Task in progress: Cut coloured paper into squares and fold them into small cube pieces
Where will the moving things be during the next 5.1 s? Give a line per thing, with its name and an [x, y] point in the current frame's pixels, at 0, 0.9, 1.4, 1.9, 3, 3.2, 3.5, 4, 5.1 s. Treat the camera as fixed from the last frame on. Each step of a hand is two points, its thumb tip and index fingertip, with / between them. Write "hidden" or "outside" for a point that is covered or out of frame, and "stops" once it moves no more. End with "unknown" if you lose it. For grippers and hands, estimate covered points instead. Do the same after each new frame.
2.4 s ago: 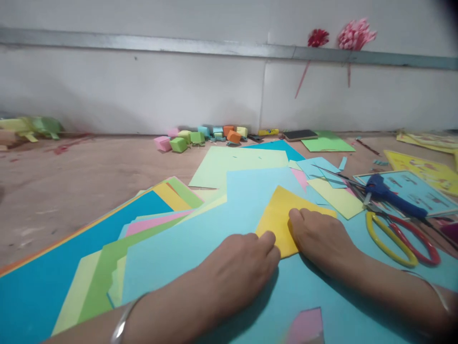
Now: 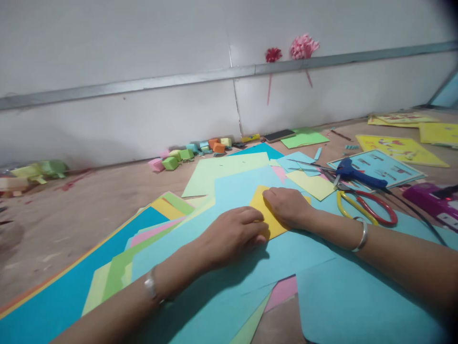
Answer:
yellow paper folded into a triangle: [265, 210] [274, 210] [255, 213] [256, 229] [248, 190] [247, 191] [249, 195] stops
left hand: [265, 240]/[263, 236] [274, 245]/[268, 227] [263, 242]/[255, 243] [248, 220]/[260, 224] [240, 206]/[234, 191] [241, 207]/[227, 183] [240, 208]/[230, 189] [255, 212]/[258, 213] [261, 221]/[268, 201]

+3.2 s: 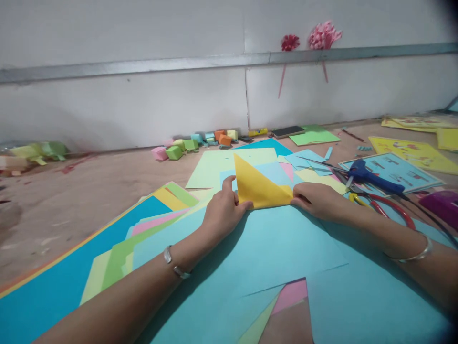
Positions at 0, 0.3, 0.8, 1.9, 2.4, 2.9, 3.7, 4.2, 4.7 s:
yellow paper folded into a triangle: [255, 186] [257, 191] [258, 190] [262, 190] [263, 191] [253, 195] [236, 198] stops
metal craft knife: [320, 163] [320, 163] [320, 163] [320, 163] [320, 163] [315, 167] [306, 172] [299, 188] [291, 204]
left hand: [249, 202]/[235, 177] [247, 203]/[238, 183] [264, 209]/[266, 210] [270, 219]/[277, 199] [269, 221]/[276, 203] [260, 210]/[273, 200] [258, 212]/[261, 202] [259, 214]/[263, 200] [264, 208]/[274, 203]
right hand: [292, 199]/[299, 204] [294, 199]/[302, 204] [281, 210]/[275, 208] [299, 216]/[298, 222] [325, 173]/[317, 173] unknown

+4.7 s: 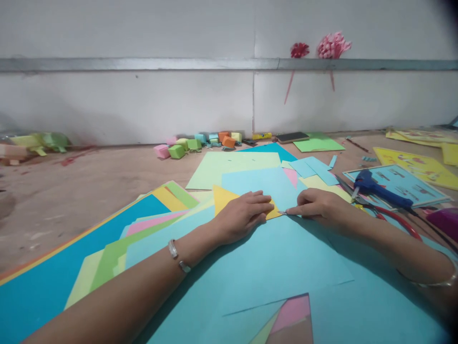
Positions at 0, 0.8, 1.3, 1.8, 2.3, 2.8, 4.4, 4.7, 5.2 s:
yellow paper folded into a triangle: [236, 202] [233, 200] [233, 201] [250, 209] [245, 208] [246, 211] [249, 210] [247, 211] [243, 212]
metal craft knife: [295, 212] [290, 217] [282, 222] [280, 223] [265, 227] hidden hidden [302, 199] [282, 216]
left hand: [266, 214]/[277, 209] [268, 216]/[277, 205] [268, 216]/[278, 206] [252, 213]/[265, 210] [247, 220]/[261, 211] [247, 219]/[261, 211] [247, 219]/[264, 203] [247, 225]/[255, 204] [245, 226]/[248, 197]
right hand: [301, 208]/[284, 214] [297, 216]/[289, 221] [283, 223]/[289, 226] [277, 222]/[291, 228] [271, 229]/[269, 230] unknown

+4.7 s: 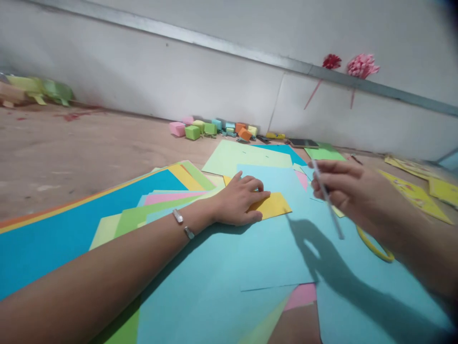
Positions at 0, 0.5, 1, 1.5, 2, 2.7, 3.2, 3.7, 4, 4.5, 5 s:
yellow paper folded into a triangle: [263, 203] [261, 202] [258, 204] [249, 206] [248, 207] [247, 207] [247, 202] [204, 141] [200, 137] [248, 171] [312, 173]
yellow paper offcut strip: hidden hidden hidden hidden hidden hidden [248, 217] [241, 206] [296, 158] [307, 165] [307, 165]
metal craft knife: [327, 199] [299, 212] [279, 225] [271, 224] [265, 224] [241, 235] [318, 197] stops
left hand: [264, 215]/[270, 198] [262, 215]/[268, 190] [255, 200]/[264, 189] [232, 224]/[244, 208] [233, 226]/[246, 209] [234, 221]/[246, 208] [242, 210]/[247, 191] [208, 143]/[203, 141] [202, 144]/[193, 144] [241, 172]/[237, 167] [258, 183]/[246, 186]
right hand: [318, 175]/[305, 163] [295, 211]/[284, 215] [282, 222]/[273, 228] [274, 224]/[261, 231] [264, 223]/[253, 229] [240, 237]/[239, 242] [278, 216]/[270, 220] [278, 205]/[279, 214] [321, 174]/[319, 181] unknown

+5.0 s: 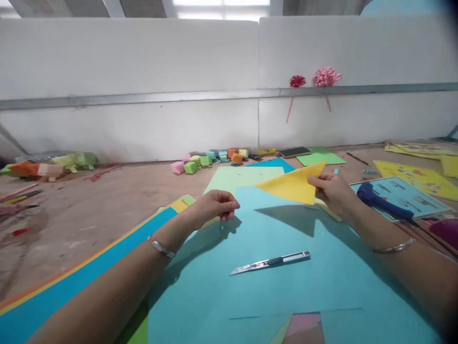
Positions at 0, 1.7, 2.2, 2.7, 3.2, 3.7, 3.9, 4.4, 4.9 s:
yellow paper folded into a triangle: [295, 185] [306, 188] stops
light blue paper sheet: [283, 246] [283, 246] [283, 246] [278, 242] [281, 242] [266, 267] [257, 251] [259, 229] [255, 231]
left hand: [244, 206]/[236, 210] [255, 240]/[263, 216] [255, 233]/[256, 207] unknown

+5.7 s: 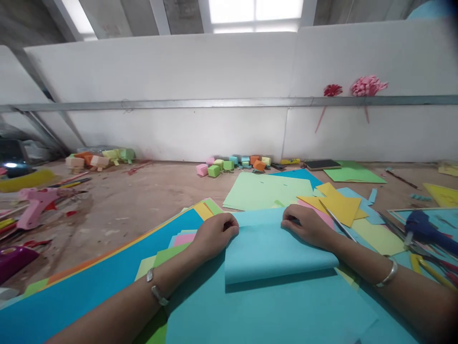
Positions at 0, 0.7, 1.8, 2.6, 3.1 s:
left hand: [235, 228]/[236, 232] [233, 227]/[235, 230] [232, 224]/[232, 227] [236, 224]/[244, 229] [280, 233]/[282, 230]
right hand: [282, 221]/[284, 224] [282, 221]/[283, 222] [284, 217]/[285, 219] [289, 224]/[291, 231] [292, 230]/[291, 230]

